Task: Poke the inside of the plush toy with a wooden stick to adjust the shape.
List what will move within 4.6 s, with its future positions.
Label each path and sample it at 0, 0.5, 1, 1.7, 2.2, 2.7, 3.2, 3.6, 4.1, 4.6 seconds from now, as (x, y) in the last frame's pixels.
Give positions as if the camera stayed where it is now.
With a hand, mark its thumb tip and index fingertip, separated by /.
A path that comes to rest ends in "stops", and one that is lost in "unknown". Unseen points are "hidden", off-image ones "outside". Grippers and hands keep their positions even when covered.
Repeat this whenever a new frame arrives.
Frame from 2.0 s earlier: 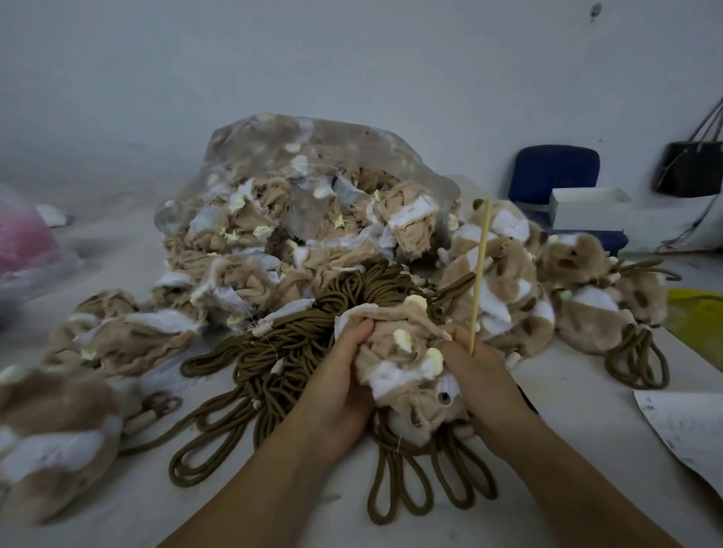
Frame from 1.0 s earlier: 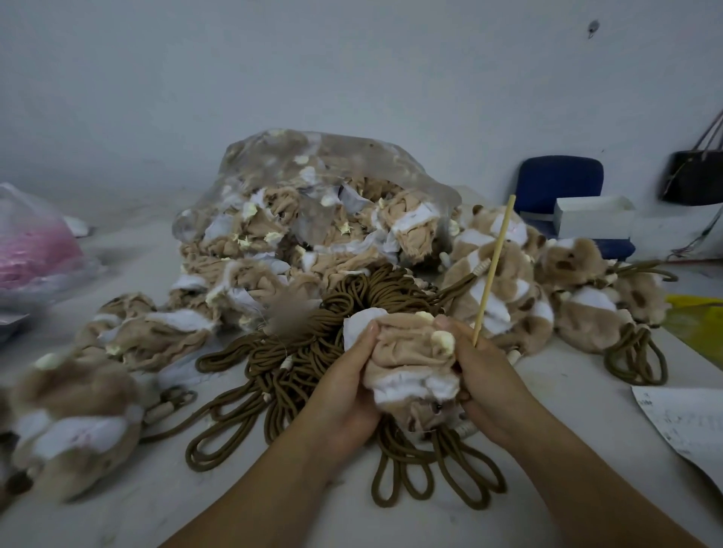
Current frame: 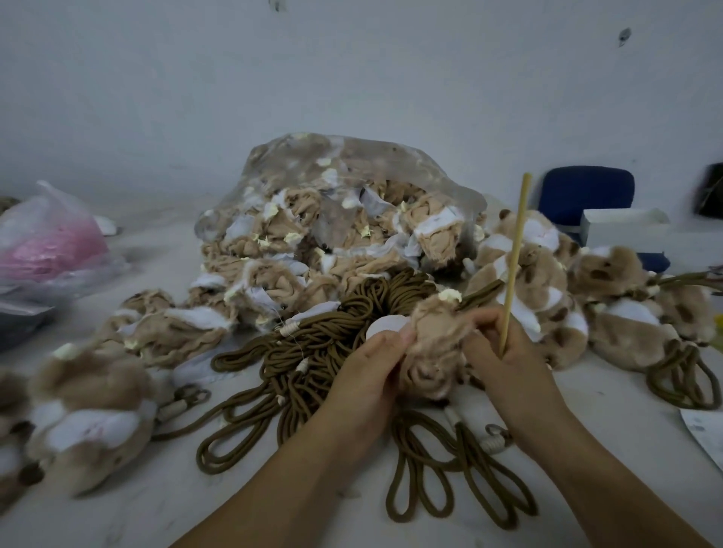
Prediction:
tan and white plush toy: (432, 346) (437, 337) (434, 353) (428, 368) (437, 372) (431, 365) (431, 320) (447, 326) (429, 345) (433, 340)
thin wooden stick: (514, 266) (483, 274) (475, 275) (473, 277) (478, 275) (477, 271) (505, 262) (507, 268) (463, 281) (471, 276)
left hand: (409, 330)/(431, 341) (428, 356)/(442, 363) (418, 332)/(422, 337) (421, 333)/(443, 335) (443, 339)/(451, 333) (424, 340)/(441, 332) (440, 333)/(447, 295) (424, 330)/(425, 327) (409, 329)/(409, 346) (449, 363)/(439, 356)
right hand: (459, 327)/(456, 328) (447, 323)/(445, 327) (439, 329)/(439, 330) (454, 329)/(436, 334) (459, 327)/(446, 344) (463, 325)/(447, 339) (470, 316)/(456, 327) (463, 321)/(462, 318) (436, 343)/(445, 345) (446, 329)/(441, 340)

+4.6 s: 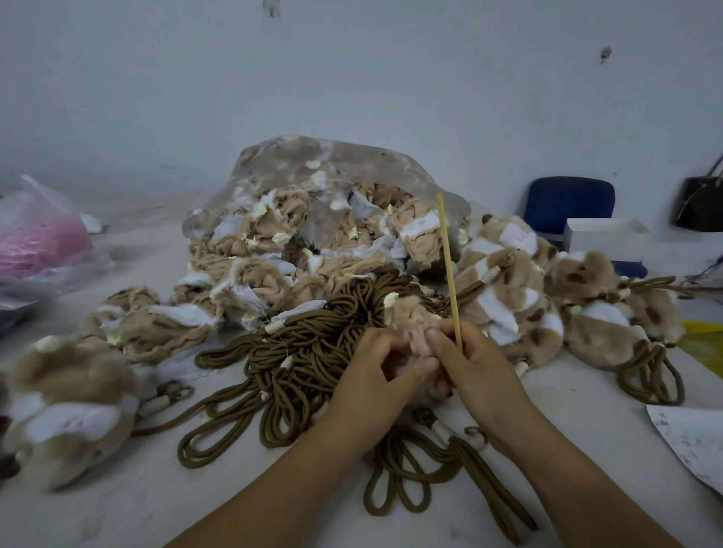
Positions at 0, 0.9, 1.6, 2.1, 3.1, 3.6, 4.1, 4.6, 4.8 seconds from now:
tan and white plush toy: (413, 337) (399, 337) (415, 333) (421, 333) (412, 342) (411, 350) (417, 362) (416, 359) (418, 366)
thin wooden stick: (450, 275) (401, 305) (450, 279) (459, 280) (445, 278) (451, 274) (463, 275) (472, 260) (456, 270)
left hand: (428, 359)/(419, 352) (389, 333)/(388, 341) (399, 337)/(402, 342) (417, 346)/(405, 337) (425, 366)/(423, 362) (417, 339)/(399, 342) (411, 341)/(421, 339) (413, 341)/(441, 335) (418, 342)/(451, 344)
right hand: (426, 325)/(420, 336) (417, 357)/(412, 361) (427, 331)/(445, 347) (430, 334)/(438, 347) (427, 348)/(417, 343) (431, 344)/(433, 347) (437, 343)/(426, 344) (433, 336)/(431, 332) (443, 338)/(441, 344)

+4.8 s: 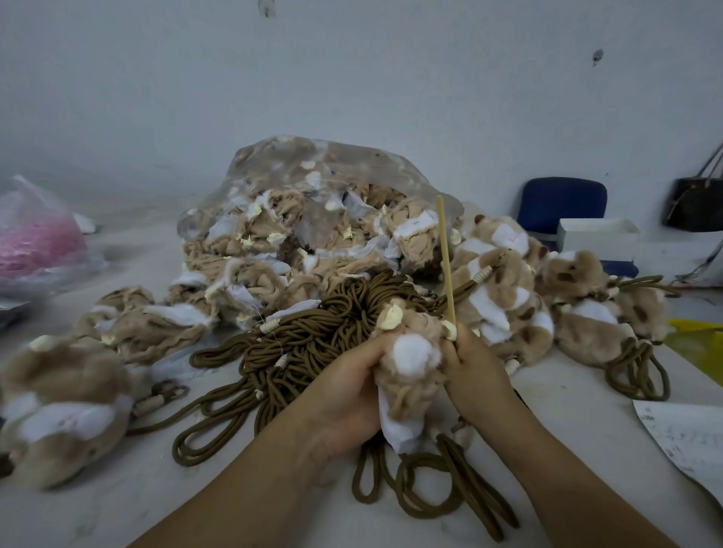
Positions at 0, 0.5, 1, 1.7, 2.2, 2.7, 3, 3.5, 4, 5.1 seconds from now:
tan and white plush toy: (410, 364) (402, 331) (407, 336) (396, 336) (424, 327) (410, 337) (409, 356) (394, 338) stops
thin wooden stick: (447, 269) (464, 263) (465, 282) (458, 263) (491, 284) (462, 261) (453, 263) (415, 268) (433, 276) (444, 257)
left hand: (410, 340)/(442, 342) (390, 324)/(410, 319) (394, 326)/(413, 323) (390, 330)/(397, 316) (367, 308)/(369, 303) (408, 349)/(398, 330) (399, 343)/(407, 349) (385, 326)/(390, 335) (394, 328)/(402, 320) (370, 324)/(383, 312)
right hand: (435, 336)/(432, 342) (439, 306)/(427, 315) (426, 325)/(416, 307) (426, 312)/(404, 305) (457, 312)/(438, 301) (433, 319)/(406, 315) (435, 316)/(412, 318) (411, 320)/(404, 311) (413, 330)/(418, 326) (417, 352)/(411, 348)

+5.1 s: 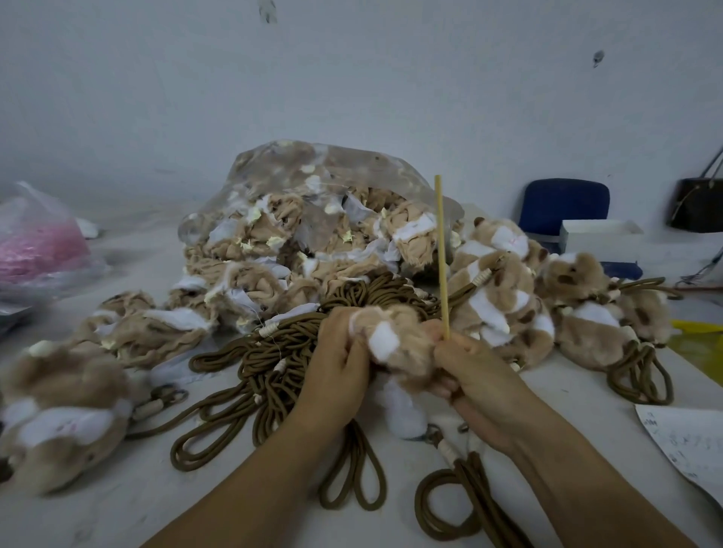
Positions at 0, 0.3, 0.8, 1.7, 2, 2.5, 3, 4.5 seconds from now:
tan and white plush toy: (394, 343) (397, 337) (393, 331) (400, 334) (396, 338) (397, 338) (390, 326) (410, 369)
thin wooden stick: (442, 260) (460, 266) (440, 281) (469, 302) (461, 305) (462, 303) (454, 280) (468, 281)
left hand: (368, 327)/(382, 315) (362, 320)/(379, 302) (367, 322)/(380, 308) (371, 327)/(389, 317) (367, 330)/(383, 320) (369, 330)/(386, 322) (362, 325)/(376, 315) (426, 369)/(419, 343)
right hand: (415, 355)/(409, 351) (427, 339)/(428, 342) (428, 336)/(429, 345) (428, 348)/(439, 349) (425, 352)/(446, 355) (425, 350)/(438, 352) (424, 327)/(425, 341) (433, 329)/(422, 341)

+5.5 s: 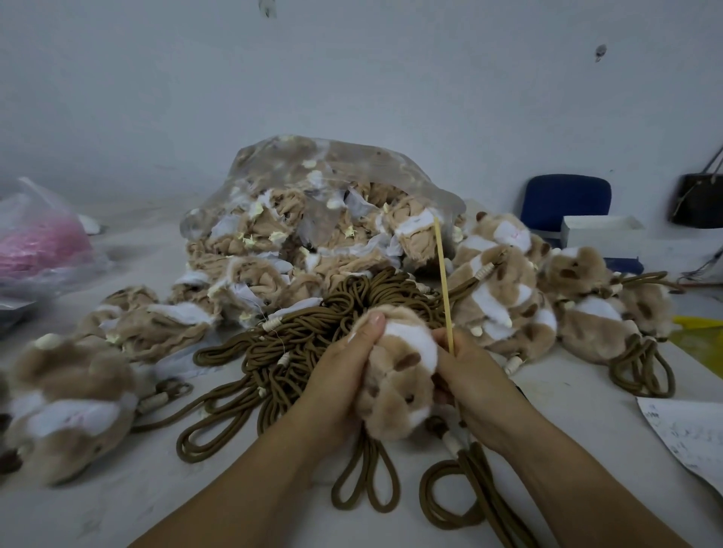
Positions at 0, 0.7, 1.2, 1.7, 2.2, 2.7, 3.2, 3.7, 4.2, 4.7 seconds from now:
tan and white plush toy: (398, 372) (409, 360) (392, 352) (389, 368) (402, 366) (404, 369) (398, 387) (409, 387) (403, 381) (409, 389)
thin wooden stick: (444, 288) (486, 310) (486, 277) (446, 309) (475, 301) (463, 275) (412, 292) (446, 286) (440, 283) (421, 285)
left hand: (387, 317)/(412, 330) (345, 295)/(371, 311) (380, 334)/(389, 331) (382, 348)/(403, 344) (380, 338)/(396, 311) (409, 342)/(400, 339) (391, 327)/(399, 335) (406, 336)/(397, 329) (383, 322)/(388, 325) (395, 330)/(398, 335)
right hand: (410, 344)/(408, 343) (449, 313)/(457, 328) (445, 311)/(427, 321) (433, 314)/(395, 338) (444, 314)/(431, 320) (429, 318)/(421, 317) (401, 342)/(398, 346) (439, 331)/(410, 334) (417, 330)/(407, 321) (407, 354)/(412, 345)

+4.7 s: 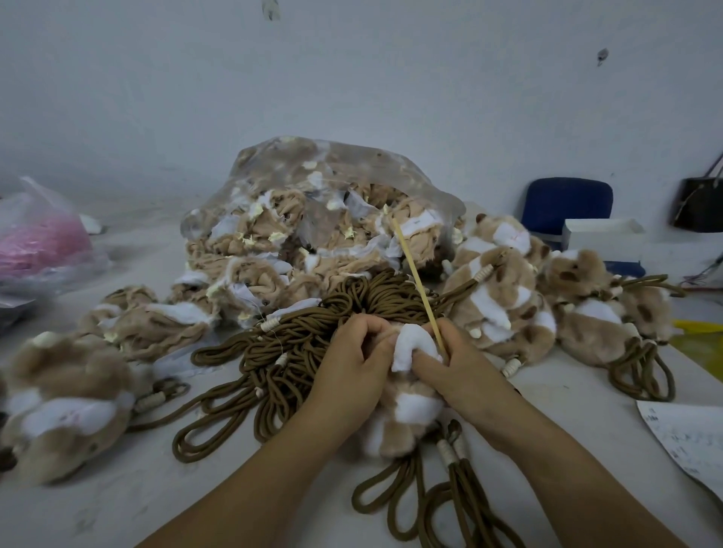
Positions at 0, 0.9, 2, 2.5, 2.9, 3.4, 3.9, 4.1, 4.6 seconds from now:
tan and white plush toy: (406, 391) (408, 398) (409, 395) (412, 400) (411, 392) (390, 399) (411, 399) (403, 407) (391, 373)
thin wooden stick: (419, 287) (413, 282) (428, 296) (422, 292) (430, 286) (378, 297) (424, 280) (401, 288) (429, 287)
left hand: (393, 332)/(396, 337) (402, 342)/(398, 346) (396, 335)/(396, 342) (408, 343)/(408, 355) (421, 358)/(405, 341) (377, 344)/(378, 340) (402, 342)/(408, 340) (398, 347)/(391, 347) (356, 326)/(367, 324)
right hand: (404, 356)/(409, 347) (412, 336)/(395, 342) (420, 338)/(414, 360) (407, 345)/(406, 353) (419, 339)/(408, 352) (389, 362)/(383, 369) (413, 339)/(401, 335) (402, 348)/(388, 358) (419, 331)/(430, 344)

